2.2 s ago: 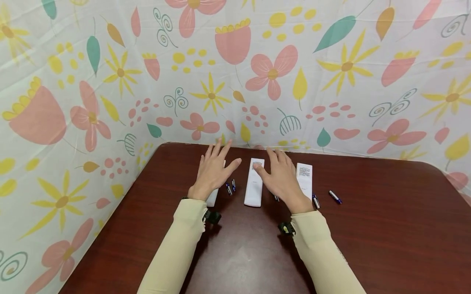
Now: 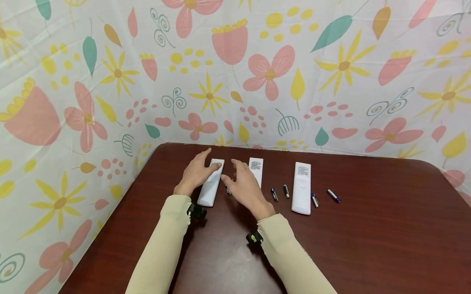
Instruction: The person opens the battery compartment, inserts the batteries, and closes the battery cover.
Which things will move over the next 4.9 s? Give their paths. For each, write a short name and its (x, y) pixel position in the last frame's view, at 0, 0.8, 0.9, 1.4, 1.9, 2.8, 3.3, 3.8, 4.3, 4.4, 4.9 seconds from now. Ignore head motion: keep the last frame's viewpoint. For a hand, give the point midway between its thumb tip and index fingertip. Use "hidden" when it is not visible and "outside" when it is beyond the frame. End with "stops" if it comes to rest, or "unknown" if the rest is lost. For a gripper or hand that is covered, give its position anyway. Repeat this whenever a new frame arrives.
white remote control: (210, 183) (210, 183) (210, 183) (209, 181) (208, 182) (210, 179) (210, 172) (211, 172) (215, 173) stops
white battery cover: (208, 194) (208, 194) (208, 194) (208, 194) (208, 194) (209, 192) (211, 187) (211, 186) stops
left hand: (223, 155) (219, 159) (219, 160) (221, 162) (222, 165) (220, 161) (217, 153) stops
right hand: (234, 167) (229, 172) (228, 173) (228, 170) (230, 168) (230, 168) (228, 169) (224, 171) (219, 177) stops

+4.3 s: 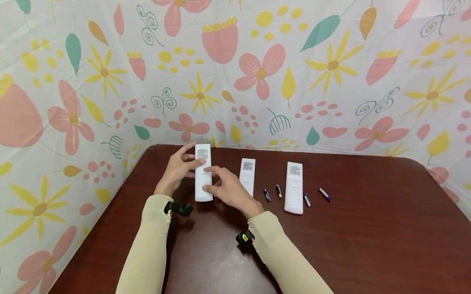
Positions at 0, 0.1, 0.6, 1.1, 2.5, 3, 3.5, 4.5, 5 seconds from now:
white battery cover: (204, 185) (204, 185) (205, 186) (207, 185) (207, 185) (207, 185) (208, 183) (211, 194) (215, 204)
right hand: (211, 178) (211, 179) (212, 182) (213, 181) (214, 178) (214, 177) (214, 177) (217, 187) (221, 197)

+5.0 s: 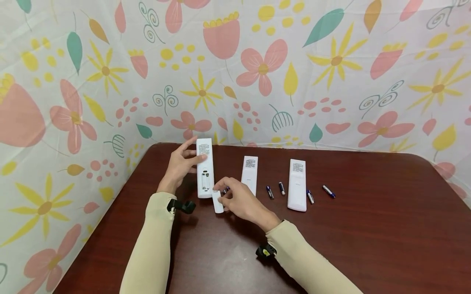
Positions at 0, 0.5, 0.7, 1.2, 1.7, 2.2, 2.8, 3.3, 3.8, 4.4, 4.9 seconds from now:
white battery cover: (218, 202) (219, 207) (219, 208) (221, 209) stops
right hand: (224, 195) (225, 201) (226, 202) (227, 204) (228, 207) (229, 208) (230, 193) (229, 185) (227, 188) stops

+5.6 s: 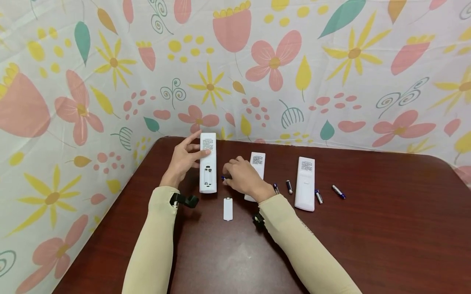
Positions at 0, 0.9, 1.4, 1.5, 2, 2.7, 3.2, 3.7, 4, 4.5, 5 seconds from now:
blue and silver battery: (224, 178) (226, 174) (230, 167) (231, 168) (232, 168) (225, 170) (221, 170) (217, 172) (215, 173) stops
right hand: (232, 180) (234, 176) (238, 168) (237, 167) (237, 165) (231, 166) (228, 167) (225, 169) (223, 170) (222, 171) (230, 153)

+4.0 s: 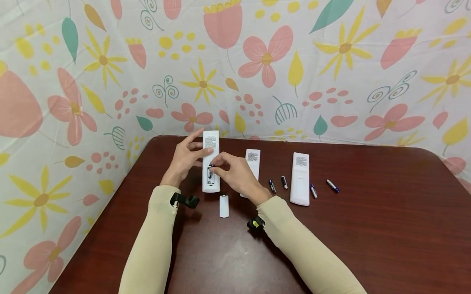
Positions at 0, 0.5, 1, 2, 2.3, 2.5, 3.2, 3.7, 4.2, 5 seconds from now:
right hand: (218, 167) (217, 169) (225, 151) (222, 150) (222, 150) (223, 151) (224, 150) (224, 148) (233, 157) (239, 171)

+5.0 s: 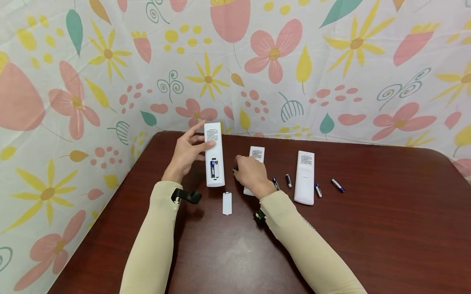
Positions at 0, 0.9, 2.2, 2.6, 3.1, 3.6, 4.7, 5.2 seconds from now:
blue and silver battery: (235, 171) (236, 165) (219, 168) stops
right hand: (243, 169) (243, 166) (226, 166) (225, 166) (223, 173) (227, 166) (228, 154) (228, 155)

